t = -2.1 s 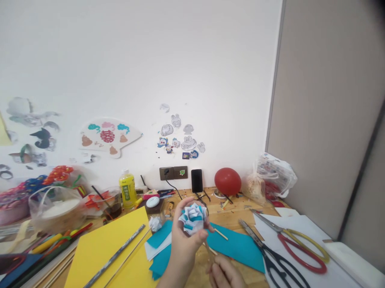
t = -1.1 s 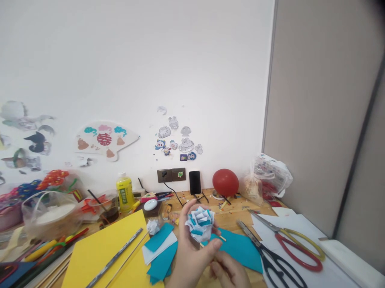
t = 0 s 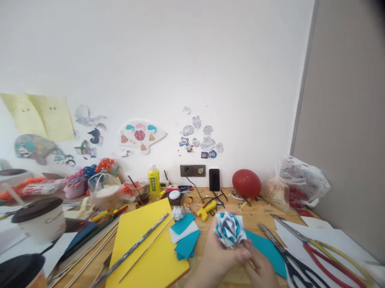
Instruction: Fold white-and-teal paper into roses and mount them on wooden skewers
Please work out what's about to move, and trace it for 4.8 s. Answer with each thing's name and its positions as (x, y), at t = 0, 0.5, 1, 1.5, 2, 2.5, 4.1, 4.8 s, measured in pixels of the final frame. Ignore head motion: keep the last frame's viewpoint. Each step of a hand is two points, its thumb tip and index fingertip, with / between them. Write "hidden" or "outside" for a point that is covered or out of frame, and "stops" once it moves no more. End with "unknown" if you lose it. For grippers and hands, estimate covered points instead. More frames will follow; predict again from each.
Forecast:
white-and-teal paper rose on a skewer: (229, 229) (225, 201) (217, 190) (224, 226) (218, 241) hidden (257, 196) (253, 194)
white paper rose on a skewer: (178, 213) (178, 213) (193, 194) (195, 226) (196, 223) (197, 221) (232, 196) (228, 191)
left hand: (249, 255)/(233, 216) (166, 228)/(165, 226) (187, 219)/(189, 221) (201, 241)/(205, 240) unknown
right hand: (237, 253)/(232, 255) (228, 245)/(226, 253) (213, 232)/(210, 242) (206, 248)/(201, 251) (209, 253)/(207, 233) unknown

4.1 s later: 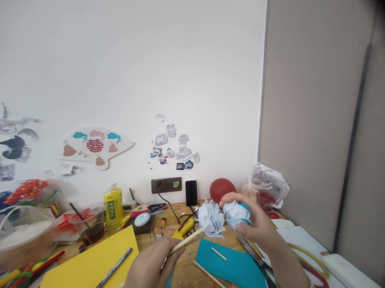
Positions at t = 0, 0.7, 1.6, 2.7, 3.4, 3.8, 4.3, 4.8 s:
white-and-teal paper rose on a skewer: (236, 214) (233, 212) (230, 211) (221, 209) (221, 209) (220, 210) (193, 239) (173, 242)
white paper rose on a skewer: (211, 218) (207, 213) (204, 212) (198, 212) (195, 208) (196, 208) (137, 194) (42, 259)
left hand: (181, 250)/(181, 251) (172, 249)/(172, 249) (170, 247)/(171, 245) (172, 246)/(163, 265) (175, 243)/(161, 266) (180, 237)/(174, 263) (177, 251)/(178, 235) (179, 257)/(159, 233)
right hand: (234, 223)/(224, 204) (226, 227)/(224, 202) (221, 226)/(220, 195) (220, 212)/(215, 197) (219, 218)/(216, 196) (216, 223)/(212, 199) (195, 254)/(176, 228) (168, 268)/(172, 241)

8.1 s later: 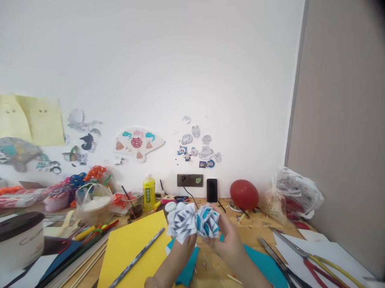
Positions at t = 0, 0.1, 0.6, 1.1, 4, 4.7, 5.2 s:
white-and-teal paper rose on a skewer: (208, 222) (188, 206) (159, 191) (165, 203) (185, 204) (226, 208) (231, 210)
white paper rose on a skewer: (182, 222) (164, 206) (137, 198) (144, 211) (166, 205) (211, 198) (217, 194)
left hand: (191, 219)/(190, 210) (186, 212)/(184, 204) (158, 203)/(156, 197) (159, 205)/(156, 197) (175, 212)/(173, 203) (203, 223)/(197, 230) (204, 224)/(193, 230)
right hand: (203, 235)/(206, 207) (208, 228)/(210, 204) (230, 204)/(229, 200) (232, 207)/(230, 204) (224, 217)/(220, 202) (224, 216)/(222, 195) (230, 217)/(226, 197)

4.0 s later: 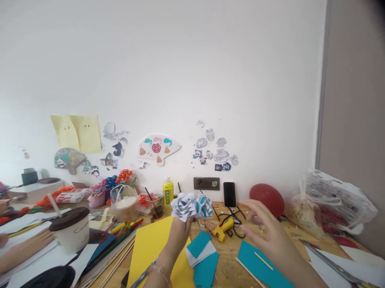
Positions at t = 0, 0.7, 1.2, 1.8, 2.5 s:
white-and-teal paper rose on a skewer: (203, 206) (245, 212) (251, 215) (254, 218) (260, 232)
white paper rose on a skewer: (184, 206) (229, 202) (235, 198) (228, 194) (210, 231)
left hand: (193, 214)/(191, 205) (221, 227)/(216, 233) (222, 228)/(211, 232) (217, 221)/(214, 235) (203, 239)/(200, 234)
right hand: (244, 222)/(238, 206) (243, 220)/(240, 199) (249, 222)/(244, 201) (252, 224)/(245, 206) (262, 240)/(252, 218)

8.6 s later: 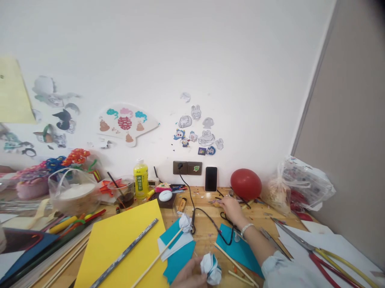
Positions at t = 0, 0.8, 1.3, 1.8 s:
right hand: (217, 205)/(218, 199) (220, 212)/(218, 208) (219, 213)/(217, 208) (226, 205)/(225, 200)

